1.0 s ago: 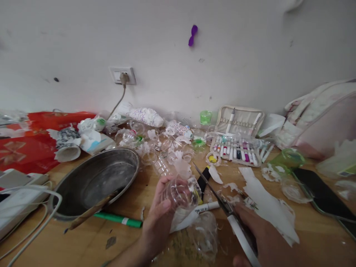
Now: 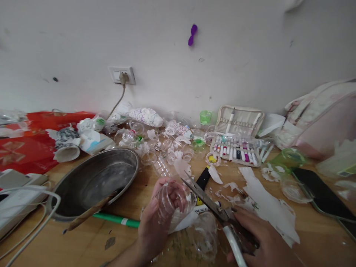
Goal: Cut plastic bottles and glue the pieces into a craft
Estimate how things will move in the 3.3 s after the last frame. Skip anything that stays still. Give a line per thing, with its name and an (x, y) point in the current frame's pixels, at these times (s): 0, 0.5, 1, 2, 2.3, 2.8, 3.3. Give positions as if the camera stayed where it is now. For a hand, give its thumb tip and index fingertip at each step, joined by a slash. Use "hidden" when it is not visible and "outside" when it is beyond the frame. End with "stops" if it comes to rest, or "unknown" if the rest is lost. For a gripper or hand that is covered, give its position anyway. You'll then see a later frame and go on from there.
large metal scissors with grey-white handles: (221, 217) (222, 217) (220, 217) (218, 218) (215, 220) (213, 219) (211, 219)
short ribbed clear plastic bottle section: (174, 200) (171, 199) (171, 196) (170, 195) (171, 195) stops
left hand: (158, 196)/(172, 183) (160, 192)/(172, 183) (161, 189)/(172, 183) (157, 190)/(169, 183) (161, 187)/(168, 182) (161, 183)/(168, 182) (161, 181)/(169, 179)
right hand: (228, 251)/(222, 224) (226, 248)/(230, 240) (227, 246)/(225, 236) (228, 248)/(229, 247) (224, 248)/(225, 247) (224, 246)/(223, 246) (220, 247)/(221, 249)

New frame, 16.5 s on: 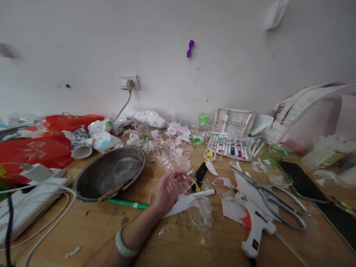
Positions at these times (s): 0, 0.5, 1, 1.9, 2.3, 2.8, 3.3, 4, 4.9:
short ribbed clear plastic bottle section: (181, 183) (182, 182) (184, 184) (188, 187) (194, 197) stops
clear plastic bottle top piece: (201, 213) (201, 213) (201, 213) (215, 190) stops
left hand: (175, 169)/(185, 174) (176, 169)/(187, 175) (177, 170)/(188, 176) (190, 193)/(187, 175) (204, 218)/(197, 183) (203, 211)/(196, 181) (201, 213)/(198, 184) (204, 216)/(199, 185) (204, 218)/(200, 180)

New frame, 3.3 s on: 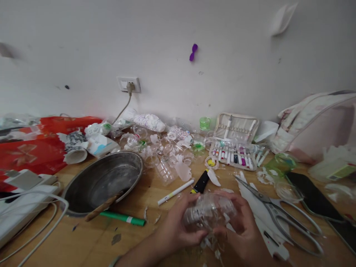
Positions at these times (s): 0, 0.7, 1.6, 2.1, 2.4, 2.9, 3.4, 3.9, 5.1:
left hand: (203, 233)/(200, 198) (206, 237)/(201, 198) (207, 242)/(201, 193) (209, 234)/(205, 197) (205, 229)/(207, 199) (201, 219)/(206, 199) (207, 237)/(205, 201) (209, 243)/(199, 195) (209, 243)/(202, 197)
right hand: (217, 226)/(225, 198) (218, 222)/(223, 189) (221, 224)/(221, 191) (221, 221)/(220, 188) (221, 220)/(220, 188) (218, 217)/(219, 189) (221, 218)/(220, 190) (223, 214)/(230, 189) (219, 225)/(222, 195)

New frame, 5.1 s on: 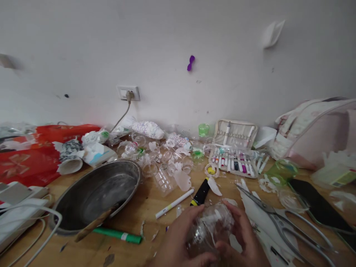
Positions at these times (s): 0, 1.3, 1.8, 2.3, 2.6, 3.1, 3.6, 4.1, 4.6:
short ribbed clear plastic bottle section: (199, 234) (202, 254) (203, 255) (201, 253) (202, 253) (198, 243) (199, 230) (200, 225) (202, 228)
clear plastic bottle top piece: (217, 222) (215, 221) (217, 222) (214, 220) (215, 220) (213, 217) (214, 218) (217, 218) (219, 219)
left hand: (212, 263)/(203, 209) (202, 242)/(207, 226) (204, 246)/(210, 227) (201, 236)/(206, 227) (200, 228)/(209, 230) (197, 211)/(209, 219) (204, 241)/(203, 217) (204, 233)/(198, 220) (202, 237)/(200, 221)
right hand: (222, 242)/(224, 206) (218, 221)/(220, 199) (220, 230)/(219, 204) (220, 228)/(216, 203) (222, 229)/(221, 204) (217, 229)/(220, 201) (217, 231)/(221, 204) (221, 230)/(230, 204) (221, 231)/(230, 204)

